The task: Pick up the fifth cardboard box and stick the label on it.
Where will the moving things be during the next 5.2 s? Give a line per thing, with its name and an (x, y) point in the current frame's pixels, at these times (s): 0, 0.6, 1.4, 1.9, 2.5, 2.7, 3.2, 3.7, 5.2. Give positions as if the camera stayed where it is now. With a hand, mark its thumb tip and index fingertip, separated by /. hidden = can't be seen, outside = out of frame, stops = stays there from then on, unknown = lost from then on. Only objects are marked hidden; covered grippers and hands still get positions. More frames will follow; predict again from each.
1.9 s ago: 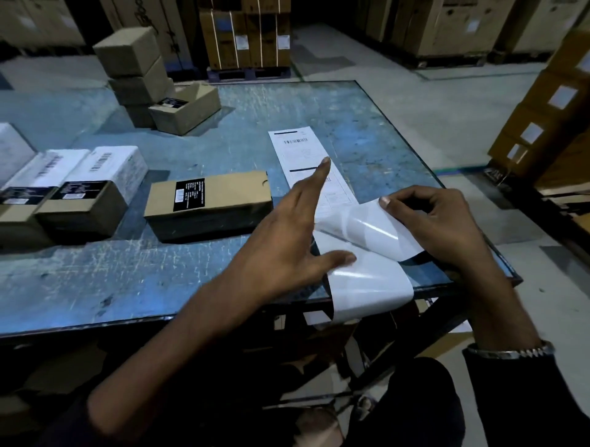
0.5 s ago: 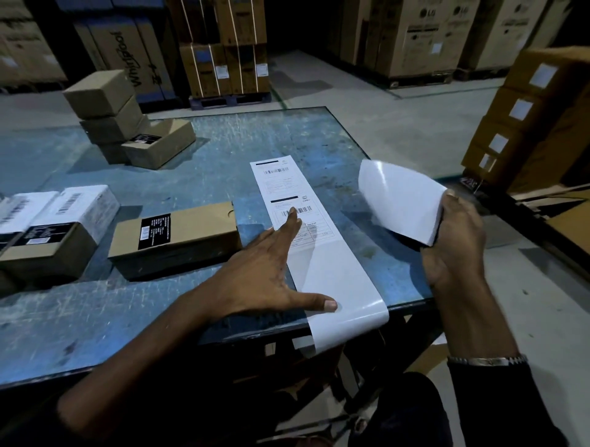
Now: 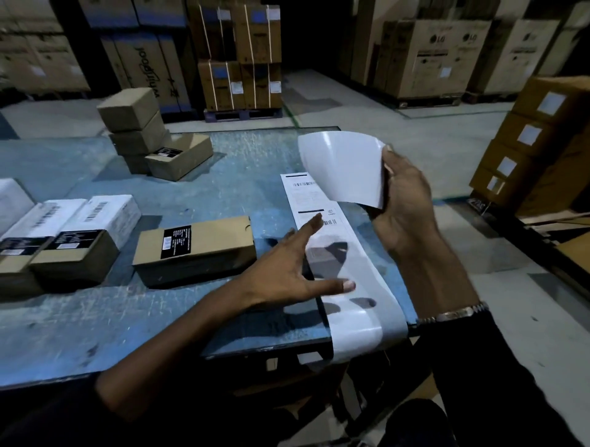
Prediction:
white shipping label: (345, 168) (257, 169) (199, 207) (208, 200) (225, 218) (230, 221) (224, 230) (234, 231) (232, 247)
left hand: (353, 286)/(324, 213) (174, 154)/(199, 182) (196, 173)/(203, 182) (194, 176)/(196, 160) (200, 183)/(204, 165) (206, 190)/(208, 172) (198, 188)/(198, 169) (167, 233)/(155, 207) (197, 256)/(199, 268)
right hand: (387, 154)/(372, 151) (275, 148)/(268, 151) (196, 197)/(213, 184) (192, 248)/(206, 229) (224, 174)/(228, 169) (223, 176)/(226, 169) (219, 181)/(230, 187) (225, 194)/(235, 196) (231, 206)/(243, 210)

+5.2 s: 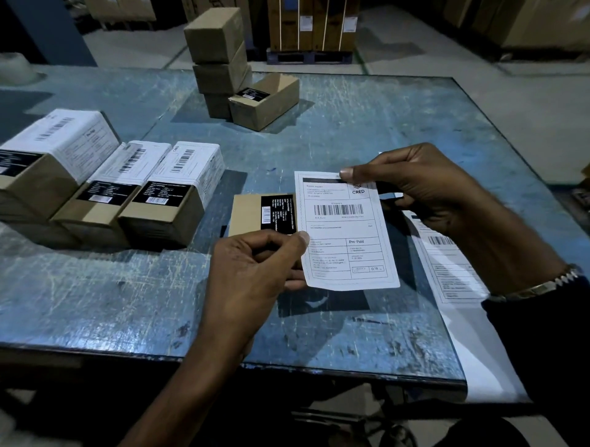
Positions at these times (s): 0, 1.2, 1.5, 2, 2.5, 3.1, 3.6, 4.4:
left hand: (301, 238)/(305, 254) (295, 235)/(303, 250) (295, 234)/(301, 250) (290, 234)/(301, 243) (246, 234)/(223, 232) (317, 205)/(300, 163) (305, 191)/(291, 163) (311, 199)/(290, 162)
right hand: (347, 177)/(355, 182) (343, 185)/(351, 190) (346, 188)/(353, 198) (342, 167)/(344, 155) (334, 192)/(334, 175) (336, 194)/(332, 171) (353, 192)/(336, 171) (336, 193)/(329, 163)

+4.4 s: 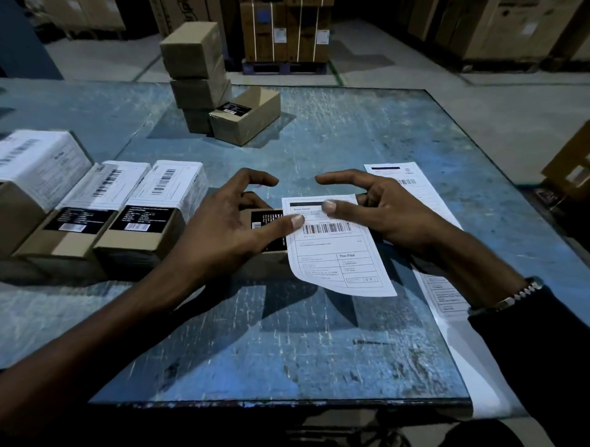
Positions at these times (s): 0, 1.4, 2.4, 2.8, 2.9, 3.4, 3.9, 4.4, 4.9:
white shipping label: (334, 245) (319, 227) (322, 246) (323, 253) (325, 250) (338, 238) (340, 179) (344, 165) (354, 177)
closed cardboard box with black sticker: (281, 241) (279, 242) (281, 240) (282, 240) (282, 238) (291, 231) (293, 177) (295, 139) (308, 145)
left hand: (304, 219)/(279, 181) (252, 197)/(263, 176) (254, 193)/(260, 171) (257, 192)/(261, 168) (264, 189)/(264, 172) (287, 280)/(284, 218) (290, 212)/(257, 133) (308, 123)/(256, 95) (326, 141)/(259, 105)
right hand: (328, 211)/(318, 180) (299, 249)/(272, 206) (328, 209)/(324, 168) (304, 215)/(300, 168) (311, 211)/(310, 166) (350, 155)/(342, 174) (355, 145)/(330, 151) (357, 133)/(346, 127) (350, 129)/(344, 141)

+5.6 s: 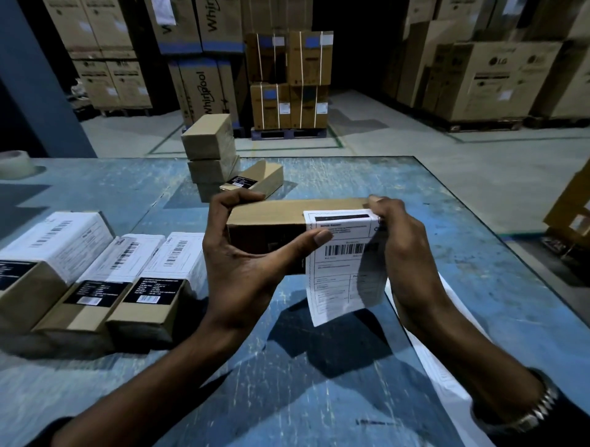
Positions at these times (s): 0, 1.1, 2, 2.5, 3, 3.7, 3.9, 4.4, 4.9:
white shipping label: (344, 264) (341, 266) (329, 256) (316, 259) (322, 264) (336, 270) (331, 270) (329, 268) (321, 270)
closed cardboard box with black sticker: (302, 232) (300, 235) (293, 220) (284, 223) (287, 228) (293, 237) (289, 236) (290, 241) (290, 246)
left hand: (318, 235)/(259, 200) (312, 237)/(261, 204) (323, 221)/(231, 178) (259, 194)/(226, 184) (274, 203)/(228, 192) (274, 200)/(253, 204) (267, 197)/(250, 202) (262, 191)/(271, 226) (260, 200)/(280, 229)
right hand: (370, 199)/(353, 229) (387, 195)/(334, 233) (365, 217)/(353, 201) (312, 243)/(342, 198) (330, 224)/(335, 202) (390, 181)/(341, 214) (382, 175)/(328, 202) (379, 180)/(325, 196) (362, 198)/(318, 210)

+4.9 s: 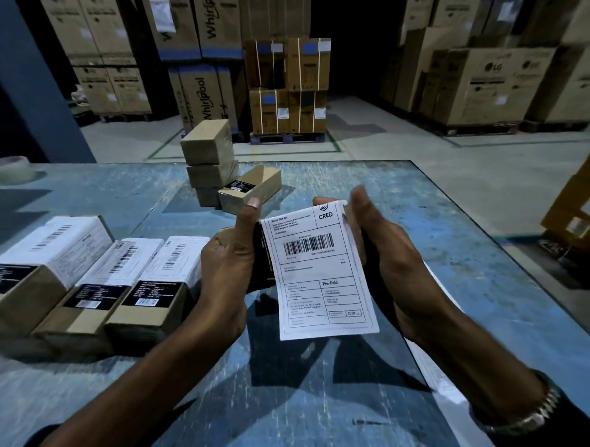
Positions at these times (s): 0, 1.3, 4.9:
white shipping label: (317, 272) (312, 259) hidden
right hand: (356, 201)/(314, 213) (341, 207)/(311, 199) unknown

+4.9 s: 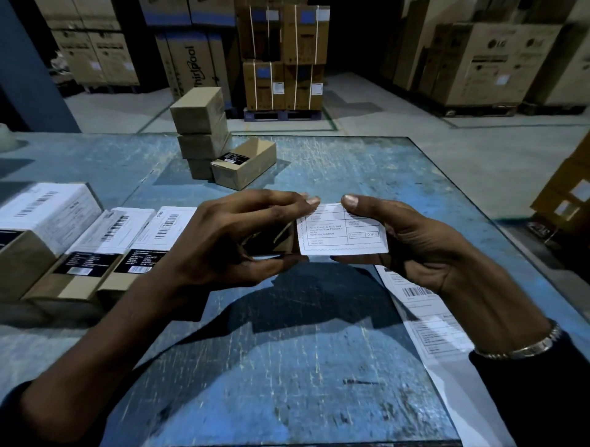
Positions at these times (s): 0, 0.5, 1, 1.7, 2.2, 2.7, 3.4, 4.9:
white shipping label: hidden hidden (336, 219) (297, 212) (304, 207) (305, 213) (309, 209) (348, 195)
closed cardboard box with black sticker: hidden hidden (297, 224) (274, 206) (280, 199) (280, 203) (282, 200) (314, 201)

